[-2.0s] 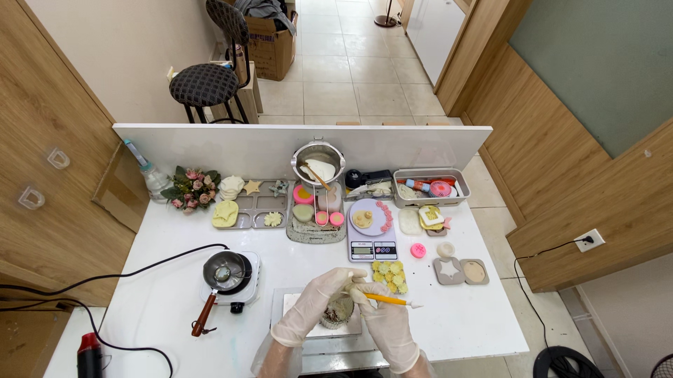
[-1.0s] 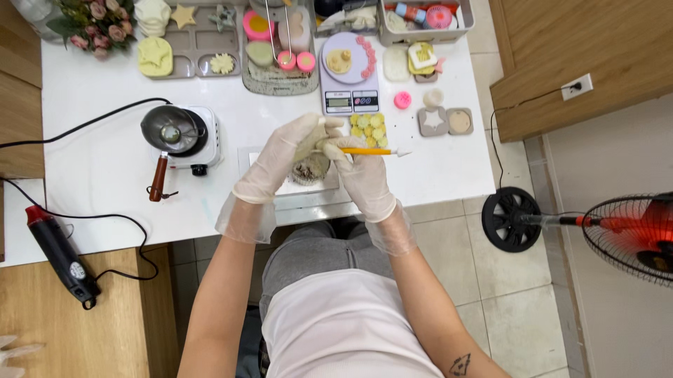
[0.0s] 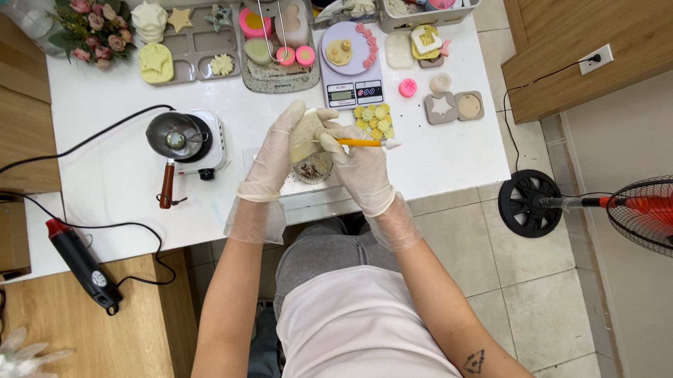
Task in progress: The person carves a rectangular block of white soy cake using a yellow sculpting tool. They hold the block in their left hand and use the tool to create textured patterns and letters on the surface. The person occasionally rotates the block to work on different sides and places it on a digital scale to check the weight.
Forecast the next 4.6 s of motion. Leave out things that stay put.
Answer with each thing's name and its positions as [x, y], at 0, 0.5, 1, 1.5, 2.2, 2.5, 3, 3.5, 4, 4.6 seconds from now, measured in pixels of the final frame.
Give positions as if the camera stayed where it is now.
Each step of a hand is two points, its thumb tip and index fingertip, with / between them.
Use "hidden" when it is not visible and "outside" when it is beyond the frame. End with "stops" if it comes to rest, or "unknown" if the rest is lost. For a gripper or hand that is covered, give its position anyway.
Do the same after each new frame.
yellow sculpting tool: [359, 143] [364, 144] [347, 162] [352, 164] [350, 169] [354, 163] [356, 166] [361, 157] [364, 147] [368, 143]
left hand: [294, 101]/[334, 114] [296, 100]/[333, 116] [295, 98]/[332, 114] [295, 100]/[332, 115] [295, 101]/[332, 115] [296, 103]/[332, 116] [296, 102]/[332, 115] [296, 103]/[332, 116] [294, 103]/[331, 117] [301, 115]/[328, 119]

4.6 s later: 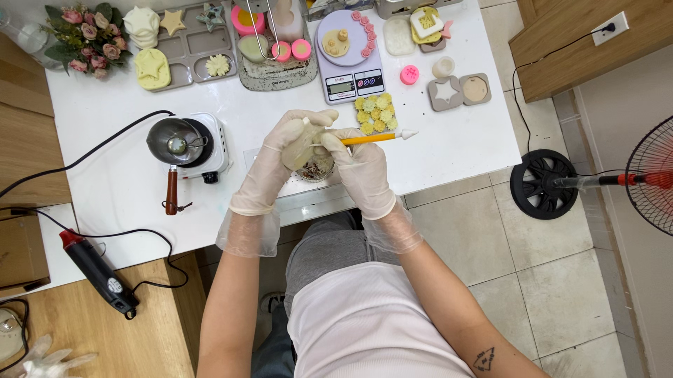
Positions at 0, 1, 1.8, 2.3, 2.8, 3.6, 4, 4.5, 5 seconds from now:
yellow sculpting tool: [367, 139] [359, 159] [353, 175] [358, 161] [376, 140] [365, 148] stops
left hand: [294, 117]/[322, 118] [283, 107]/[318, 112] [287, 113]/[317, 121] [288, 115]/[312, 119] [288, 118]/[316, 117] [284, 117]/[315, 118] [283, 121]/[312, 119] stops
right hand: [326, 138]/[321, 140] [319, 149]/[319, 146] [314, 157]/[321, 151] [315, 150]/[316, 149] [331, 139]/[327, 140] [319, 143]/[321, 150] [319, 144]/[320, 151] stops

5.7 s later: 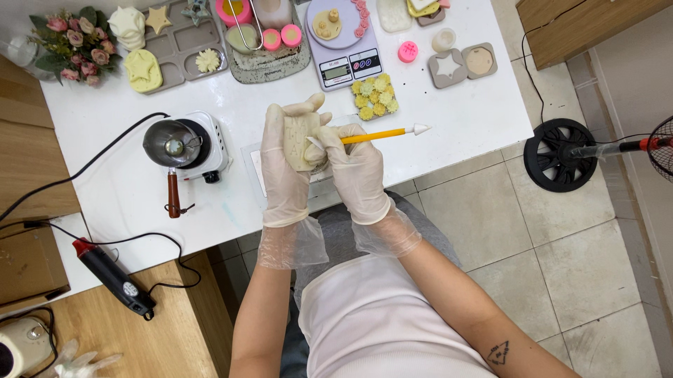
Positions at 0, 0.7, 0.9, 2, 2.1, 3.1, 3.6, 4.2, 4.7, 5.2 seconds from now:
yellow sculpting tool: [370, 136] [363, 138] [366, 135] [360, 159] [359, 162] [350, 181] [363, 166] [364, 143] [364, 135] [362, 133]
left hand: [269, 114]/[306, 110] [275, 114]/[308, 112] [279, 112]/[311, 111] [300, 108]/[323, 110] [298, 107]/[322, 109] [297, 107]/[320, 115] [305, 109]/[328, 116] [299, 107]/[326, 118] [302, 111]/[328, 124] [302, 112]/[327, 126]
right hand: [324, 134]/[323, 139] [317, 138]/[319, 145] [316, 139]/[318, 145] [316, 154]/[315, 139] [315, 155]/[313, 140] [321, 171]/[302, 157] [321, 159]/[314, 150] [321, 150]/[325, 141] stops

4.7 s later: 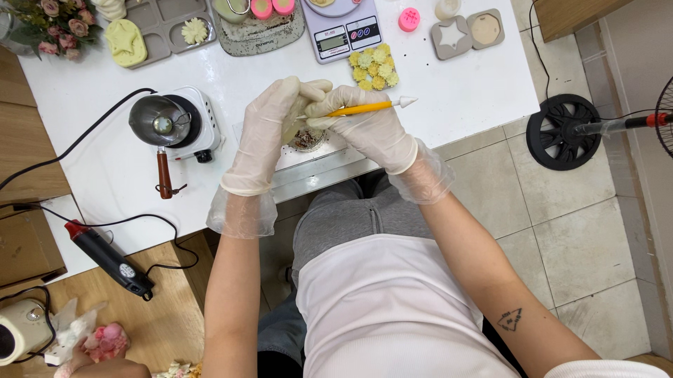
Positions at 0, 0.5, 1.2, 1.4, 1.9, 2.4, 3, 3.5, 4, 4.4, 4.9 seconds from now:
yellow sculpting tool: [357, 109] [355, 107] [357, 113] [358, 114] [358, 114] [368, 115] [373, 125] [357, 116] [350, 116] [353, 113] [352, 123]
left hand: [288, 82]/[318, 96] [288, 83]/[316, 98] [292, 82]/[317, 99] [290, 81]/[317, 95] [292, 83]/[317, 96] [277, 76]/[313, 93] [257, 67]/[300, 83] [265, 69]/[307, 84] [264, 71]/[301, 88] [264, 70]/[301, 87] [267, 74]/[305, 93]
right hand: [314, 124]/[316, 113] [313, 126]/[315, 117] [320, 127]/[320, 117] [320, 128]/[320, 116] [318, 126]/[314, 116] [326, 130]/[327, 121] [328, 129]/[331, 117] [313, 123]/[314, 116] [311, 122]/[314, 117] [311, 122]/[317, 116] [311, 130]/[316, 120]

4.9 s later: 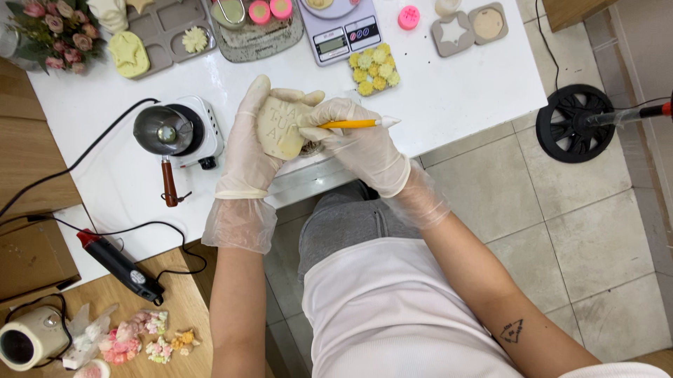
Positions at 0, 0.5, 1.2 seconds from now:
left hand: [257, 78]/[297, 95] [261, 78]/[301, 94] [271, 76]/[308, 93]

